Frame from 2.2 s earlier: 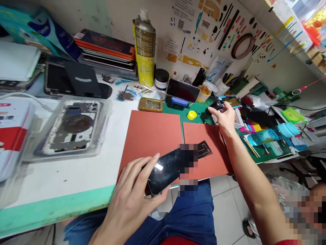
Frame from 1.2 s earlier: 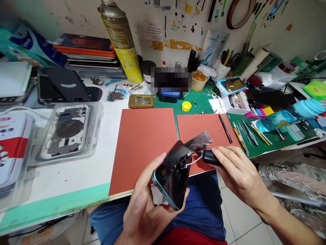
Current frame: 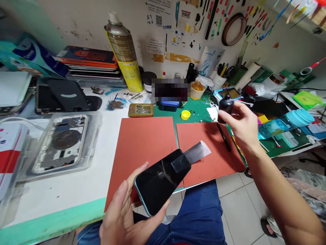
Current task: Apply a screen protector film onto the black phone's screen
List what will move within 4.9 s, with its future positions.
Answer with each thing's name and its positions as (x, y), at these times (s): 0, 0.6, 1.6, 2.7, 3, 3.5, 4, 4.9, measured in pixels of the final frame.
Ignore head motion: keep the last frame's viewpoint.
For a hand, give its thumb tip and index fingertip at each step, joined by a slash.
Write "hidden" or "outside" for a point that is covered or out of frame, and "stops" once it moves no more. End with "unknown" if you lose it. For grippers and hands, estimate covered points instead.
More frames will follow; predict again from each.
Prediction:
thin shiny card: (198, 152) (194, 155) (193, 156) (189, 150) (189, 150) (189, 149) (192, 148) (192, 147)
small black squeeze bottle: (226, 109) (202, 100) stops
left hand: (163, 196)/(147, 165) (148, 194)/(141, 166) (154, 190)/(150, 164) stops
right hand: (219, 114)/(224, 104) (212, 140)/(206, 132) (193, 161)/(189, 163) (187, 156)/(186, 154) (187, 155)/(184, 157) (188, 153)/(184, 158) (186, 151)/(183, 155) (185, 151)/(184, 155)

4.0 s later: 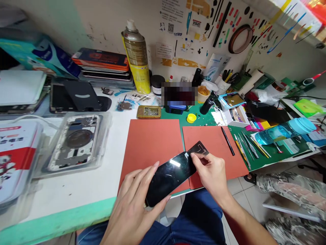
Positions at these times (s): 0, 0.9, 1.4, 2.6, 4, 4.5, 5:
thin shiny card: (198, 150) (198, 150) (200, 149) (201, 156) (198, 160) (202, 159) (216, 154)
right hand: (193, 154)/(190, 157) (192, 154)/(190, 157) (192, 153)/(191, 156) (196, 160)/(194, 163) (198, 163)/(193, 166) (200, 163)/(195, 161) (208, 157)/(206, 158)

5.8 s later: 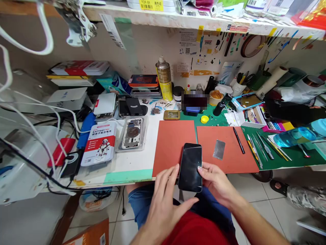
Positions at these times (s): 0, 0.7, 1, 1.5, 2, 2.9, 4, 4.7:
black smartphone: (191, 167) (184, 155) (189, 156) (188, 158) (185, 159) stops
thin shiny card: (219, 150) (219, 149) (219, 147) (216, 145) (214, 145) (211, 149) (207, 150) (206, 148)
left hand: (191, 192)/(179, 164) (179, 163)/(182, 146) (186, 165)/(186, 145) (186, 170)/(182, 148) (180, 171)/(177, 150) (179, 167)/(178, 148) (182, 169)/(181, 148) (183, 169)/(180, 147)
right hand: (197, 166)/(193, 170) (220, 142)/(224, 145) (215, 150)/(225, 151) (215, 150)/(222, 148) (211, 149)/(211, 152) (207, 153)/(208, 155) (206, 152)/(204, 155) (203, 148)/(203, 150)

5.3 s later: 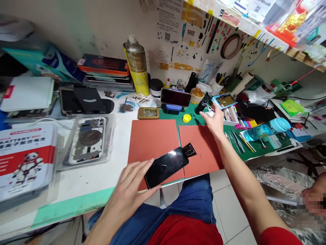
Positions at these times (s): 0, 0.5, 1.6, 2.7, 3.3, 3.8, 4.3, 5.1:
black smartphone: (166, 167) (168, 170) (178, 171) (165, 173) (165, 168) (169, 165) stops
small black squeeze bottle: (203, 104) hidden (203, 155) (208, 103) (202, 105) stops
left hand: (156, 181)/(154, 160) (162, 183)/(154, 162) (181, 182)/(159, 166) (161, 184)/(149, 160) (165, 183)/(161, 158) (170, 176)/(171, 154) (172, 174)/(169, 152) (171, 173)/(167, 151)

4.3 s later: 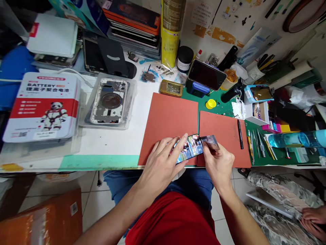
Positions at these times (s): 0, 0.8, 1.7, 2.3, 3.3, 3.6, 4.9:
thin shiny card: (210, 143) (211, 144) (210, 139) (212, 138) (213, 136) (213, 137) (214, 142)
right hand: (207, 144)/(202, 148) (218, 163)/(216, 160) (206, 143)/(203, 142) (204, 138)/(202, 139) (204, 137)/(204, 139) (205, 138)/(203, 138) (206, 142)/(204, 143)

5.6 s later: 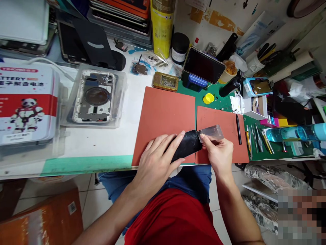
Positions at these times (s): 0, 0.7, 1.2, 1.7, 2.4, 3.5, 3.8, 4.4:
thin shiny card: (211, 134) (208, 136) (212, 134) (218, 140) (201, 123) (199, 135) (200, 134) (197, 135)
left hand: (181, 156)/(184, 133) (181, 156)/(183, 133) (181, 156)/(183, 133) (182, 153)/(186, 131) (172, 156)/(167, 129) (169, 155)/(170, 124) stops
right hand: (202, 134)/(201, 135) (202, 137)/(200, 135) (202, 134)/(201, 137) (209, 139)/(208, 138) (192, 128)/(190, 128) (195, 136)/(190, 137) (194, 136)/(190, 136) (193, 136)/(187, 138)

